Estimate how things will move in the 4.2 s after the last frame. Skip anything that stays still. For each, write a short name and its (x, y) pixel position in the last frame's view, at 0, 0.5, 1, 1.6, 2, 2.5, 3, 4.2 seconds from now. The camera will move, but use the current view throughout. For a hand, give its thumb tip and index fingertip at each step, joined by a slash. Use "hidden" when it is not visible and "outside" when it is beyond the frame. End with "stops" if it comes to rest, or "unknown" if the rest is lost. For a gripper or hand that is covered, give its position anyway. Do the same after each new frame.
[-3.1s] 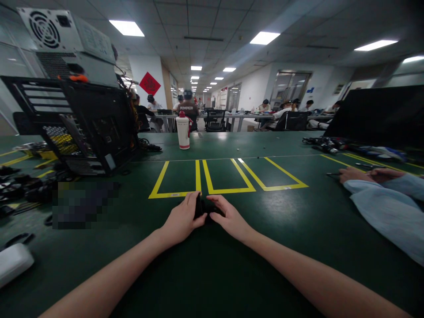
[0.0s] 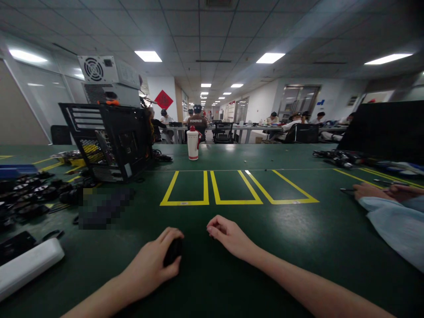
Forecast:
small black plastic part: (172, 252) (214, 215) (213, 220) stops
left hand: (177, 258)/(184, 239) (222, 224)/(220, 202) (219, 233)/(219, 207) stops
right hand: (211, 228)/(208, 229) (219, 214)/(217, 209) (218, 224)/(217, 214) (217, 218)/(215, 210) (218, 217)/(216, 213) (218, 223)/(217, 214) stops

